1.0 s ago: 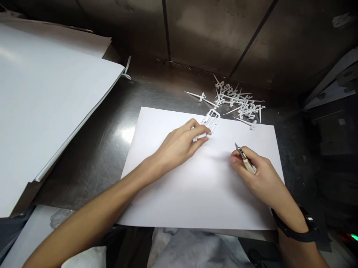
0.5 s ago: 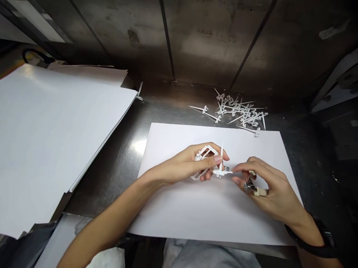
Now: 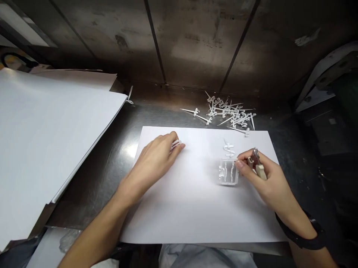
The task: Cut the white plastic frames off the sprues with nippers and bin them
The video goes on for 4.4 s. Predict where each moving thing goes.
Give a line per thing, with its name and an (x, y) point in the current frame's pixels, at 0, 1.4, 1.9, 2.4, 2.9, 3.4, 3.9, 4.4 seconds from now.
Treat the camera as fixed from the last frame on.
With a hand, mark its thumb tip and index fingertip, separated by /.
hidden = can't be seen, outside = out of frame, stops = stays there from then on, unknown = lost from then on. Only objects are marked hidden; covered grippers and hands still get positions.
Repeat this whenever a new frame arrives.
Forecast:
cream-handled nippers: (257, 162) (258, 160) (255, 162) (253, 162) (250, 162) (252, 164) stops
white plastic frame: (176, 144) hidden hidden hidden (160, 148) stops
white plastic frame: (228, 172) (179, 135) (183, 139) (185, 142) (184, 142) (190, 147) (195, 153) (192, 146)
white S-shaped sprue: (228, 148) (175, 105) (179, 110) (182, 114) (181, 114) (193, 117) (199, 124) (193, 120)
left hand: (185, 145)/(176, 152) (165, 120)/(195, 116) (166, 120)/(200, 119) (169, 120)/(202, 122) (197, 157)/(202, 123) (184, 127)/(212, 133) (203, 143)/(201, 143) (184, 128)/(205, 125)
right hand: (238, 162)/(239, 165) (241, 164)/(237, 162) (237, 164)/(234, 160) (235, 163)/(232, 164) (232, 163)/(230, 164) (234, 164)/(230, 166) (234, 164)/(233, 167) (234, 166)/(235, 169)

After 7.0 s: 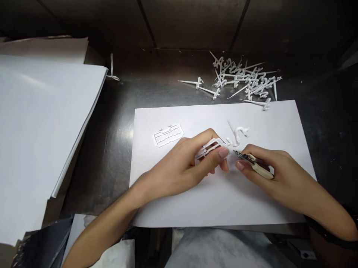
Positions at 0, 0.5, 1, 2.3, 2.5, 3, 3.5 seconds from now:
cream-handled nippers: (253, 163) (257, 161) (256, 162) (252, 159) (258, 151) (239, 155) (236, 154)
white plastic frame: (211, 148) (215, 153) (216, 153) (217, 151) (216, 149) (183, 161) (179, 157)
white S-shaped sprue: (238, 135) (255, 138) (237, 121) stops
left hand: (229, 153)/(229, 163) (234, 157)/(240, 169) (227, 156)/(237, 170) (232, 157)/(232, 166) (235, 151)/(238, 151) (190, 171)/(180, 156) (176, 149)/(169, 138)
right hand: (235, 164)/(246, 172) (238, 166)/(244, 171) (237, 165)/(241, 173) (238, 161)/(252, 177) (241, 155)/(256, 168) (235, 159)/(246, 167) (232, 158)/(244, 166)

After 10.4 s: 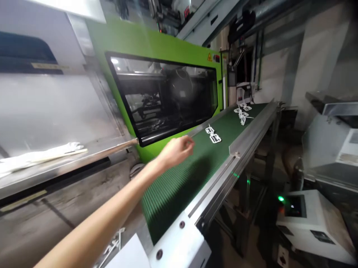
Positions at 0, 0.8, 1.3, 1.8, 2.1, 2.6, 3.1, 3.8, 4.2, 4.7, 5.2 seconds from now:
pair of white plastic frames on a sprue: (213, 134) (168, 165) outside hidden outside outside outside outside outside outside outside
left hand: (203, 140)/(200, 141) (173, 151)/(175, 156) unknown

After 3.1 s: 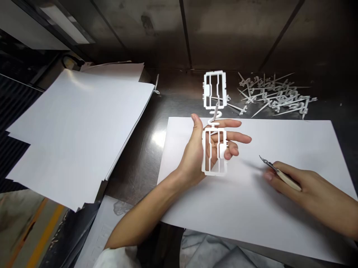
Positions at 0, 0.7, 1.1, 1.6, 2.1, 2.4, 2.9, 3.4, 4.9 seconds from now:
cream-handled nippers: (276, 171) (277, 174) (276, 172) (274, 174) (269, 177) (268, 177) (265, 175) (265, 176) (272, 177)
pair of white plastic frames on a sprue: (215, 119) (222, 124) (215, 124) (219, 126) (241, 136) (247, 141) (216, 125) (211, 111) (224, 123)
left hand: (196, 113)/(240, 127) (215, 119)/(243, 129) (215, 121)/(236, 124) (218, 122)/(238, 126) (228, 134)/(259, 152) (235, 135)/(266, 159) (213, 129)/(222, 135) (220, 124)/(216, 117) (212, 117)/(243, 131)

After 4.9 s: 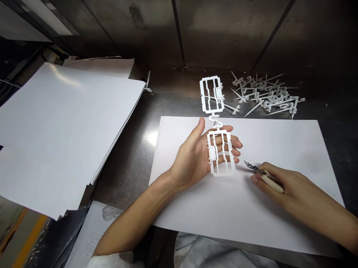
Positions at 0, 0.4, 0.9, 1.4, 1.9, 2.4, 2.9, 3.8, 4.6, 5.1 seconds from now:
cream-handled nippers: (263, 176) (261, 175) (301, 172) (309, 178) (318, 187) (302, 180) (298, 174) (290, 181) (280, 182) (278, 179)
pair of white plastic frames on a sprue: (216, 122) (224, 125) (225, 127) (223, 132) (233, 137) (231, 133) (232, 132) stops
left hand: (204, 116)/(236, 131) (224, 122)/(240, 137) (254, 154)/(250, 134) (256, 158)/(259, 139) (261, 164)/(263, 147) (263, 164)/(260, 146) (260, 161)/(252, 147) (262, 164)/(251, 153) (222, 130)/(254, 140) (222, 128)/(256, 144)
right hand: (251, 177)/(266, 187) (252, 176)/(266, 186) (271, 174)/(270, 187) (275, 179)/(267, 189) (275, 188)/(269, 199) (264, 181)/(266, 193) (264, 178)/(265, 191) (257, 177)/(263, 193) (254, 177)/(258, 195) (255, 178)/(259, 196)

